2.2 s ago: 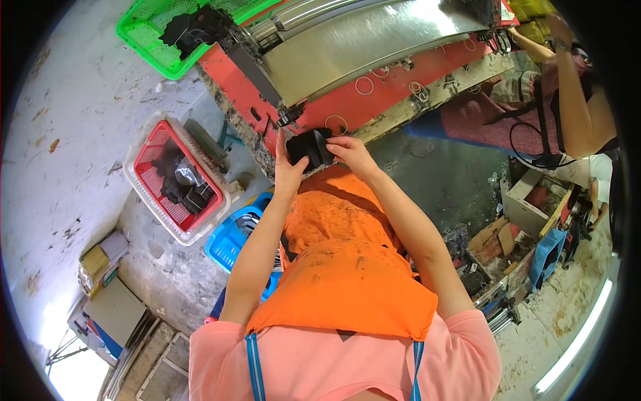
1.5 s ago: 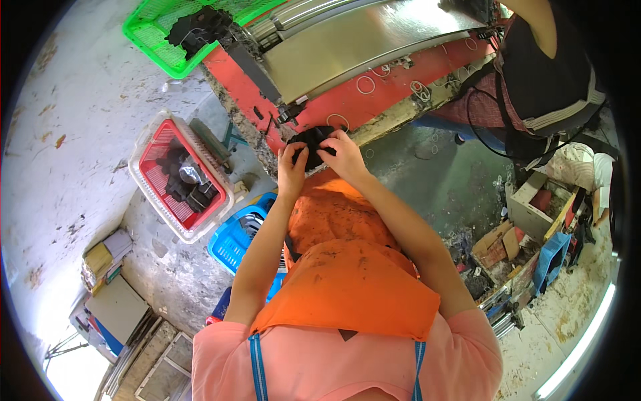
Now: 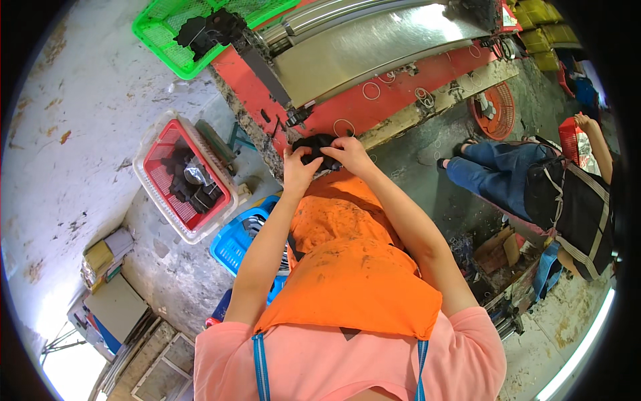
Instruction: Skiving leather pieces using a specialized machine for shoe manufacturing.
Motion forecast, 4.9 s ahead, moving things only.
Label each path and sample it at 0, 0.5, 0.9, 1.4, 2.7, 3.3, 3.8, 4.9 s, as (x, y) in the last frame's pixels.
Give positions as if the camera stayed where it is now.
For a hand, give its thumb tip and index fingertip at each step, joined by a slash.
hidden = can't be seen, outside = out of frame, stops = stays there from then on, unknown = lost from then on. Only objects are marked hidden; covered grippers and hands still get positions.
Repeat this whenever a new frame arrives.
stack of black leather pieces: (317, 151) (315, 153) (324, 196) (334, 214) (291, 169) (300, 174) (299, 175) (311, 152)
left hand: (322, 158)/(308, 152) (310, 152)/(305, 152) (321, 190)/(322, 186) (327, 231)/(338, 165) (290, 179)/(272, 143) (306, 181)/(277, 142) (302, 182)/(275, 143) (309, 164)/(307, 156)
right hand: (324, 153)/(331, 152) (325, 160)/(333, 156) (348, 197)/(336, 196) (373, 230)/(359, 225) (335, 128)/(338, 110) (320, 196)/(324, 155) (335, 177)/(325, 166) (331, 164)/(332, 151)

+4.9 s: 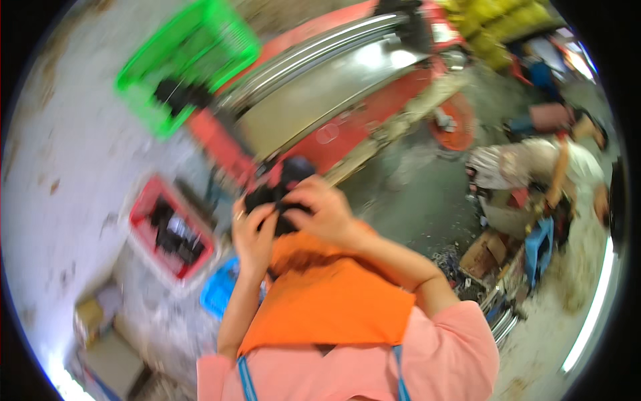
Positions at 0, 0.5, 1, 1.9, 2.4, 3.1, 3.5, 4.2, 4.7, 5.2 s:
stack of black leather pieces: (272, 204) (260, 200) (276, 210) (256, 221) (268, 218) (271, 229) (271, 223) (257, 210) (273, 209) (275, 214)
small stack of dark leather pieces: (296, 168) (296, 168) (296, 168) (290, 181) (288, 178) stops
left hand: (272, 214)/(270, 208) (250, 207)/(251, 205) (268, 213)/(266, 211) (246, 219)/(249, 218) (259, 219)/(261, 217) (274, 252)/(260, 185) (272, 246)/(257, 183) (257, 215)/(242, 203) (278, 221)/(263, 199) (279, 222)/(264, 201)
right hand: (291, 211)/(289, 200) (278, 200)/(277, 194) (302, 202)/(295, 188) (289, 168)/(282, 166) (302, 174)/(297, 159) (307, 226)/(277, 213) (302, 220)/(291, 214) (291, 195)/(293, 174) (285, 228)/(284, 195) (293, 218)/(290, 199)

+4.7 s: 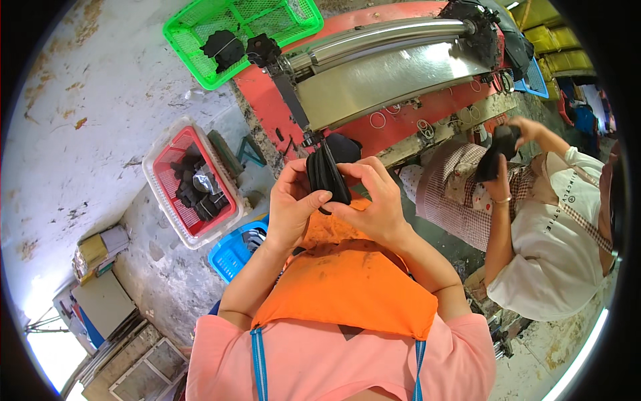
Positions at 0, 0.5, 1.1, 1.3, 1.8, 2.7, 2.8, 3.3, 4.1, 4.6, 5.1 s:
stack of black leather pieces: (327, 177) (326, 183) (326, 189) (326, 186) (326, 176) (319, 171) (324, 170) (339, 161) (375, 165) (353, 149) (358, 116)
left hand: (328, 191)/(317, 164) (328, 191)/(317, 167) (327, 193)/(319, 174) (320, 185)/(314, 166) (319, 181)/(311, 160) (320, 170)/(317, 166) (324, 168)/(325, 168) (335, 164)/(336, 163) (316, 161)/(318, 147) (303, 167)/(314, 147) (261, 80)/(266, 54)
right hand: (333, 199)/(342, 166) (343, 191)/(345, 171) (342, 192)/(343, 179) (344, 186)/(339, 177) (348, 176)/(339, 170) (329, 173)/(329, 161) (336, 169)/(339, 157) (353, 157)/(354, 149) (384, 167)/(382, 153) (368, 151)/(372, 140) (377, 106)/(374, 108)

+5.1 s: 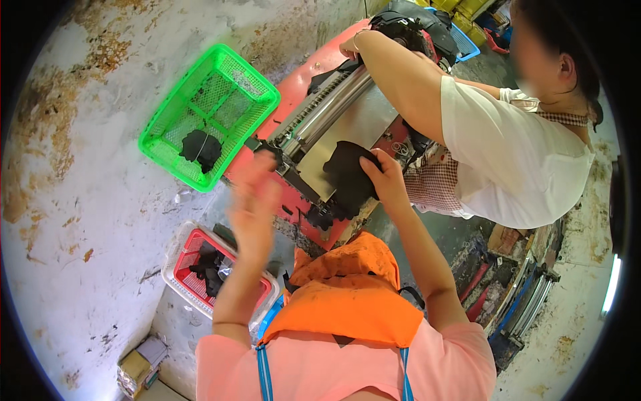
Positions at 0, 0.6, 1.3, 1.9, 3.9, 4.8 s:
stack of black leather pieces: (351, 173) (338, 157) (341, 160) (336, 161) (336, 157) (341, 178)
bunch of black scalloped leather pieces: hidden hidden (292, 114) (297, 127) (249, 179) (249, 179)
left hand: (275, 183)/(268, 158) (306, 128)/(309, 127) (290, 102)/(295, 94) (300, 124)/(302, 122) (269, 121)/(260, 102) (305, 122)/(308, 124)
right hand: (362, 160)/(359, 160) (340, 143)/(345, 141) (345, 145)/(352, 146) (341, 145)/(350, 146) (351, 139)/(357, 139) (337, 152)/(344, 153)

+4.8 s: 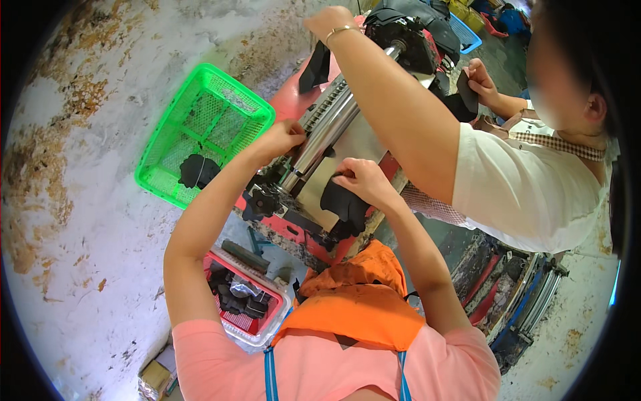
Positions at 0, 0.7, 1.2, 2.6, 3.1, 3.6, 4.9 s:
stack of black leather pieces: (344, 199) (341, 184) (338, 179) (338, 172) hidden hidden hidden
small stack of dark leather pieces: (348, 230) (348, 230) (348, 230) (348, 230) (348, 230) (350, 216) (341, 183)
left hand: (302, 140)/(305, 141) (270, 127)/(273, 122) (271, 118)/(280, 108) (248, 212)/(247, 191) (302, 140)/(304, 136) (262, 225)/(261, 213) (299, 166)/(286, 123)
right hand: (338, 173)/(345, 171) (346, 164)/(360, 172) (343, 156)/(355, 165) (356, 176)/(355, 164) (340, 181)/(340, 170) (332, 231)/(331, 211) (343, 163)/(343, 162)

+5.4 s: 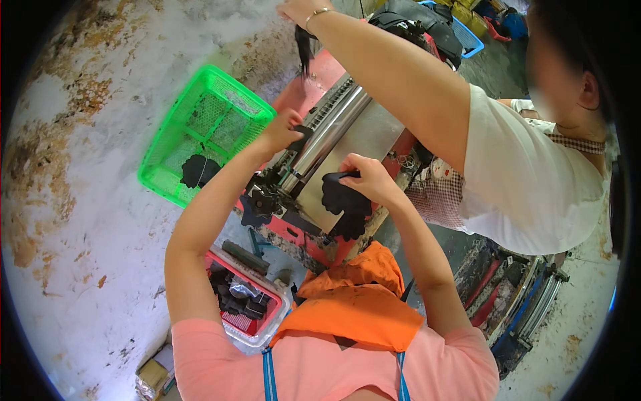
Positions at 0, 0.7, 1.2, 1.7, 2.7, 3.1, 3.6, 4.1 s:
small stack of dark leather pieces: (345, 193) (343, 178) (345, 187) (345, 188) (338, 179) (340, 179) (335, 176) (335, 173)
bunch of black scalloped leather pieces: (299, 137) (309, 125) (299, 137) (299, 133) (289, 119) (288, 117) (284, 109) (298, 127)
left hand: (298, 135)/(302, 121) (315, 138)/(309, 127) (300, 143)/(301, 139) (298, 141)/(301, 135) (286, 133)/(291, 126) (288, 128)/(295, 123) (298, 126)/(288, 118) (290, 133)/(297, 126)
right hand: (342, 175)/(345, 172) (340, 161)/(353, 166) (341, 169)/(352, 168) (345, 172)/(349, 169) (338, 163)/(347, 163) (341, 159)/(353, 161) (338, 156)/(353, 164) (348, 136)/(354, 134)

